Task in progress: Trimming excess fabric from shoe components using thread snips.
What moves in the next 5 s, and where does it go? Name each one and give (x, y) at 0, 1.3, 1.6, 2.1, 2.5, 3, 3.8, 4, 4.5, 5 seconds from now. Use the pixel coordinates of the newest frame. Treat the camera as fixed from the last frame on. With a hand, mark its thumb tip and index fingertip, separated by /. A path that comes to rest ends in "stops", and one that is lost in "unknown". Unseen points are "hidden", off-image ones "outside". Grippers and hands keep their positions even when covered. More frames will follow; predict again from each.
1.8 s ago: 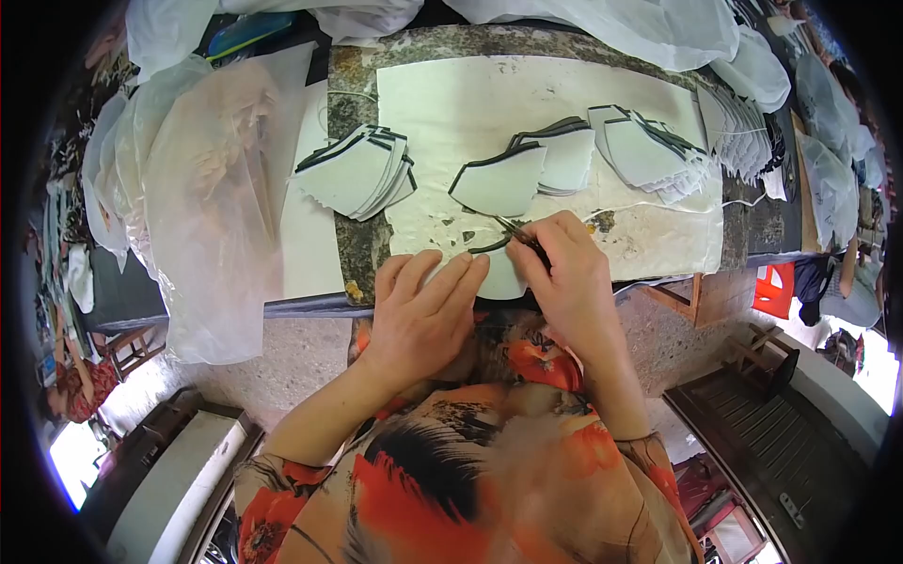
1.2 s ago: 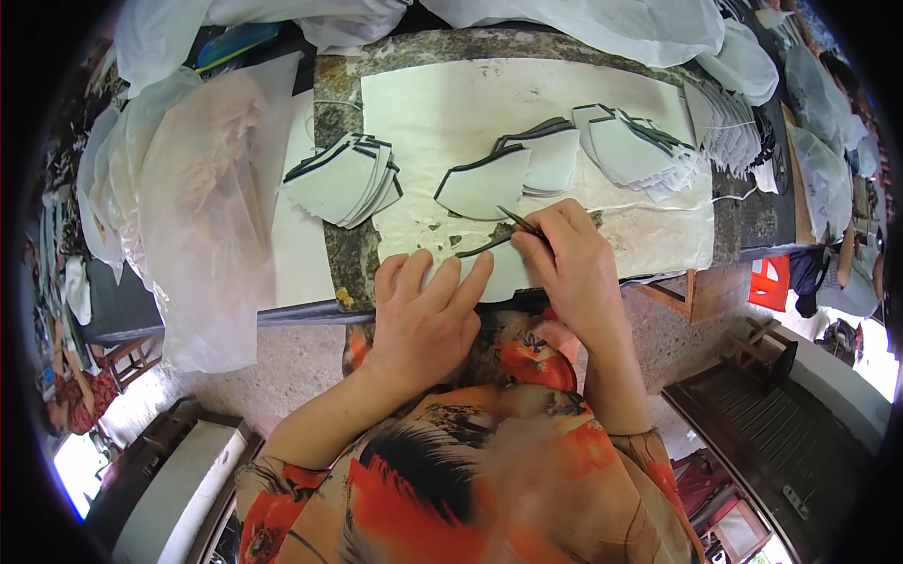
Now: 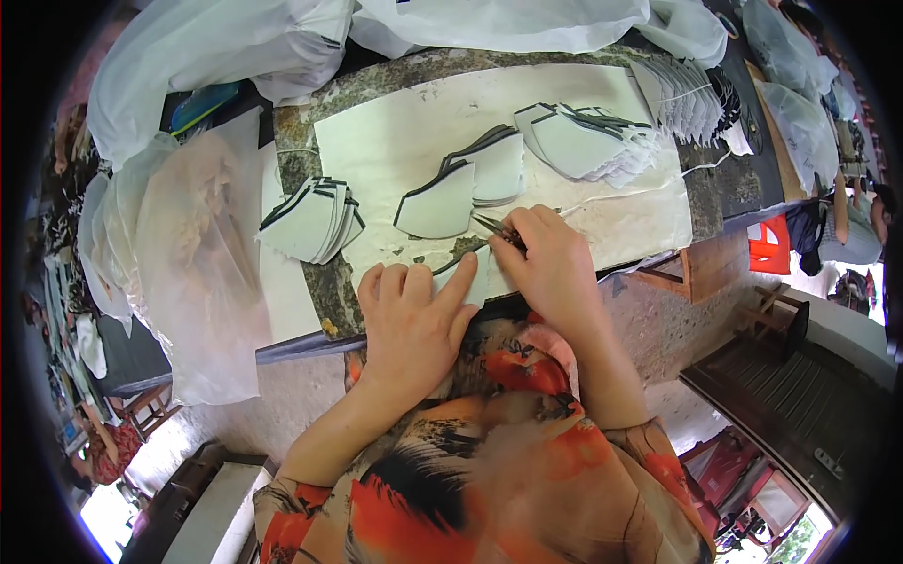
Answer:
dark metal thread snips: (501, 231) (513, 258) (531, 257) (523, 265) (531, 298) (486, 279) (558, 210) (575, 194) (614, 156) (551, 229)
pale black-edged shoe piece: (473, 278) (464, 296) (460, 318) (454, 320) (423, 332) (435, 340) (463, 330) (467, 323) (536, 171) (572, 130)
pale black-edged shoe piece: (437, 204) (437, 204) (437, 204) (437, 204) (437, 204) (437, 204) (437, 204) (437, 204) (444, 205) (450, 266)
long thin white tape strip: (635, 192) (635, 192) (635, 192) (635, 192) (628, 204) (619, 196) (617, 194) (617, 188) (660, 172) (660, 172)
left hand: (466, 309)/(471, 260) (478, 306)/(462, 273) (459, 308)/(458, 307) (453, 304)/(456, 298) (458, 301)/(464, 295) (456, 301)/(466, 284) (474, 284)/(479, 272) (479, 293)/(475, 251) (435, 230)/(414, 182) (441, 293)/(431, 244)
right hand: (499, 237)/(517, 234) (496, 281)/(504, 273) (503, 284)/(514, 282) (496, 289)/(507, 288) (525, 300)/(502, 281) (488, 289)/(480, 275) (491, 256)/(483, 279) (491, 265)/(487, 279) (584, 147)/(578, 164) (540, 240)/(522, 218)

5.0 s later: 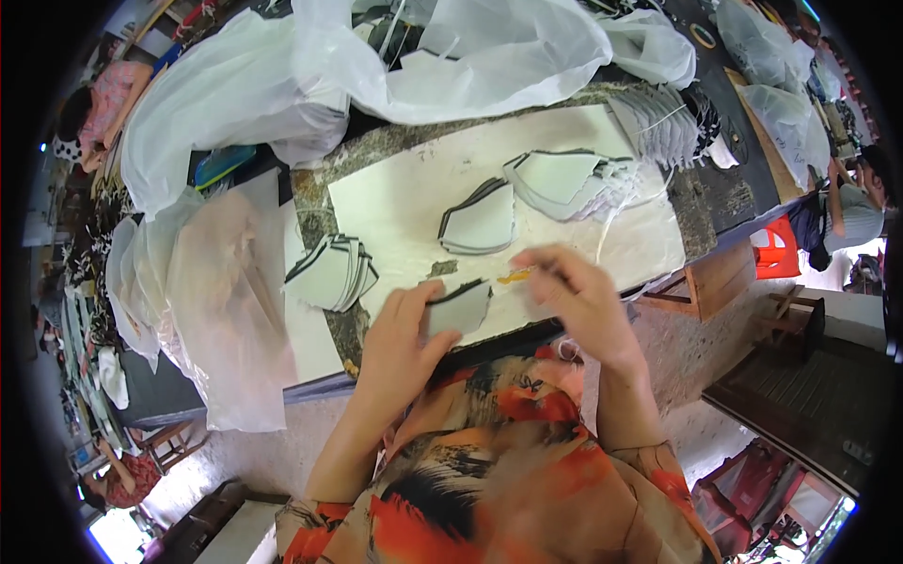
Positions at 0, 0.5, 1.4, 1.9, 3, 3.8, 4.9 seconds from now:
dark metal thread snips: (543, 269) (475, 362) (510, 336) (490, 300) (479, 296) (498, 285) (515, 266)
pale black-edged shoe piece: (457, 310) (459, 302) (459, 302) (453, 315) (456, 321) (477, 314) (487, 307)
long thin white tape strip: (610, 223) (593, 253) (599, 253) (578, 222) (584, 220) stops
left hand: (451, 334)/(439, 291) (457, 334)/(463, 336) (451, 344)/(452, 336) (469, 360)/(469, 331) (458, 355)/(465, 331) (469, 342)/(459, 305) (470, 337)/(472, 297)
right hand: (535, 281)/(517, 262) (477, 368)/(465, 355) (484, 347)/(486, 339) (466, 304)/(473, 300) (468, 301)/(481, 296) (485, 293)/(495, 283) (498, 273)/(509, 267)

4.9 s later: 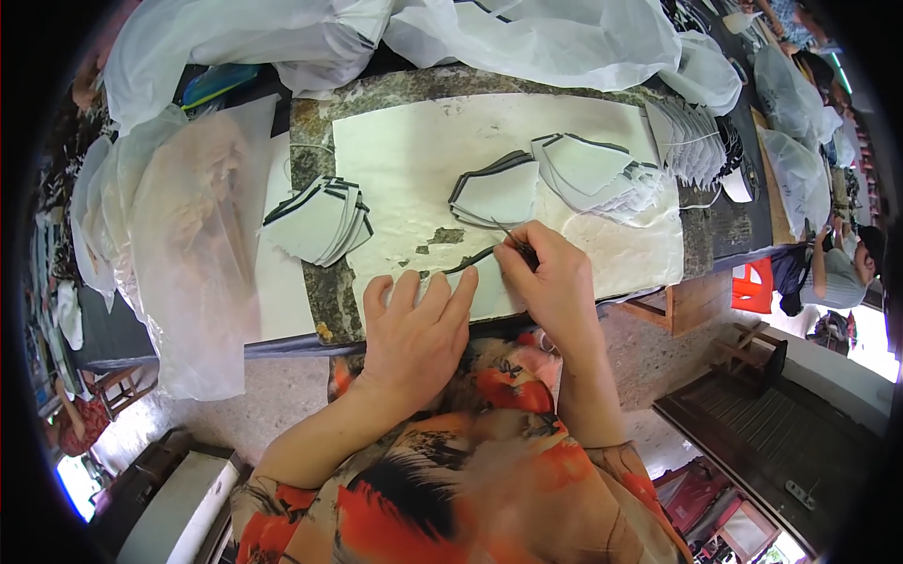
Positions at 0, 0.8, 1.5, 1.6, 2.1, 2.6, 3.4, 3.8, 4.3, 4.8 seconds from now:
dark metal thread snips: (521, 247) (525, 256) (483, 289) (483, 281) hidden hidden (529, 273) (646, 205) (545, 198) (538, 223)
pale black-edged shoe piece: (487, 286) (481, 291) (427, 332) (430, 340) (449, 345) (450, 340) (478, 334) (589, 160) stops
long thin white tape strip: (600, 211) (599, 214) (617, 238) (617, 238) (612, 237) (610, 241) (638, 220) stops
left hand: (460, 314)/(470, 272) (468, 321)/(450, 266) (436, 287)/(442, 288) (438, 295)/(446, 289) (456, 301)/(466, 292) (459, 295)/(465, 288) (487, 302)/(470, 306) (479, 218)/(469, 170) (475, 227)/(466, 187) (476, 246)/(469, 225)
right hand: (502, 251)/(513, 247) (509, 271)/(518, 264) (496, 307)/(482, 281) (494, 297)/(480, 275) (494, 275)/(479, 295) (498, 273)/(484, 305) (498, 278)/(495, 284) (629, 191)/(629, 178) (529, 199)/(541, 164) (530, 222)/(534, 173)

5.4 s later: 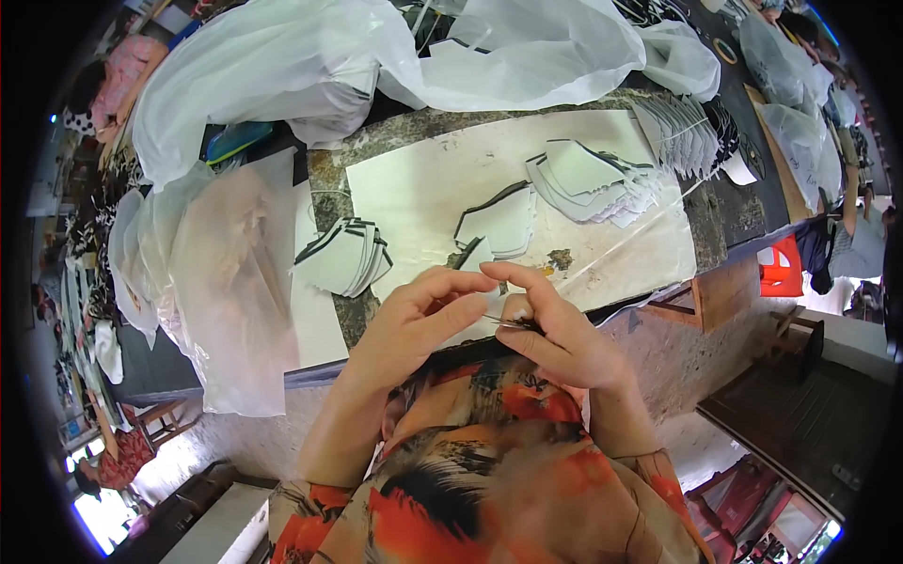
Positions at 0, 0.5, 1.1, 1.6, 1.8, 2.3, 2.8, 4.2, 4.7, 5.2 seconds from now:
dark metal thread snips: (518, 323) (491, 320) (515, 333) (507, 326) (499, 319) (482, 304) (474, 295) (481, 295) (495, 290) (508, 276)
pale black-edged shoe piece: (477, 268) (474, 278) (471, 277) (471, 277) (468, 277) (460, 307) (452, 321) (464, 325) (475, 323) (486, 317)
long thin white tape strip: (628, 235) (621, 238) (614, 251) (610, 240) (616, 247) (620, 246) (618, 244) (618, 237) stops
left hand: (477, 297)/(484, 283) (485, 334)/(479, 302) (473, 312)/(471, 317) (468, 330)/(465, 324) (468, 335)/(470, 310) (470, 357)/(473, 337) (464, 359)/(471, 336) (452, 366)/(466, 341) (476, 364)/(460, 311) (469, 338)/(466, 310)
right hand: (504, 335)/(485, 271) (492, 330)/(481, 258) (496, 339)/(488, 292) (497, 327)/(495, 315) (476, 395)/(479, 382) (463, 309)/(475, 307) (468, 301)/(479, 298) (472, 299)/(484, 294) (486, 293)/(499, 288) (494, 286)/(512, 278)

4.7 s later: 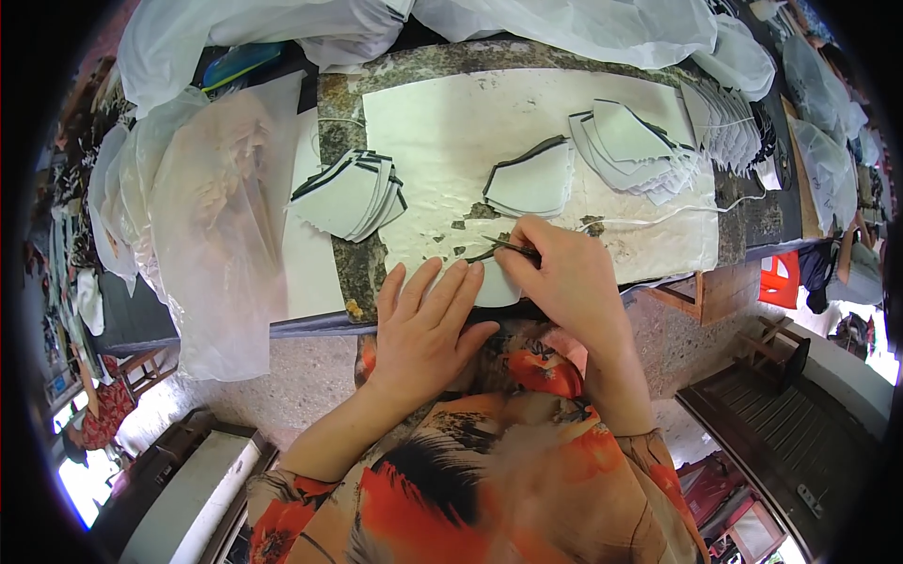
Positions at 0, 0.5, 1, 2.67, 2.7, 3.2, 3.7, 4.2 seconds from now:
dark metal thread snips: (516, 250) (532, 236) (550, 238) (539, 261) (538, 261) (537, 283) (534, 276) (603, 259)
pale black-edged shoe piece: (492, 283) (506, 278) (508, 278) (491, 292) (490, 293) (502, 300) (501, 298) (479, 329)
left hand: (485, 327)/(476, 267) (482, 299)/(483, 267) (462, 308)/(488, 267) (467, 307)/(461, 253) (467, 308)/(461, 254) (481, 307)/(479, 281) (477, 306)/(472, 294) (469, 312)/(478, 297)
right hand: (507, 251)/(521, 248) (518, 245)/(536, 238) (539, 244)/(547, 242) (526, 281)/(533, 248) (525, 282)/(533, 249) (526, 295)/(530, 282) (524, 294)/(522, 278) (570, 273)/(559, 260)

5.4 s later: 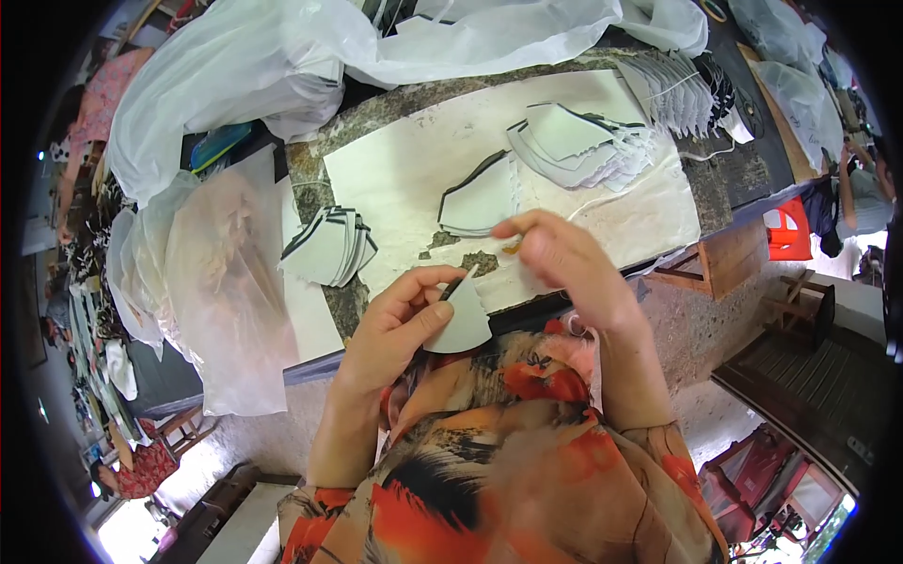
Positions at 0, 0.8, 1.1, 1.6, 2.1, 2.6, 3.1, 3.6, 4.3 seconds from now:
dark metal thread snips: hidden (647, 156) (578, 202) (504, 197) (524, 189) (557, 189) (539, 219) (522, 223) (551, 214)
pale black-edged shoe piece: (460, 319) (581, 140) (569, 138) stops
pale black-edged shoe piece: (478, 197) (478, 197) (478, 197) (478, 197) (480, 202) (483, 227) (491, 260) (491, 270) (443, 294)
left hand: (452, 308)/(460, 276) (463, 232)/(446, 197) (468, 238)/(449, 196) (463, 239)/(454, 181) (473, 242)/(466, 178) (468, 239)/(468, 214) (456, 264)/(486, 247) (479, 297)/(489, 287) (442, 260)/(439, 224)
right hand: (517, 229)/(503, 256) (620, 145)/(613, 149) (554, 193)/(563, 164) (499, 203)/(504, 158) (497, 197)/(500, 181) (525, 190)/(521, 211) (514, 242)/(524, 253) (493, 241)/(496, 258) (529, 220)/(534, 147)

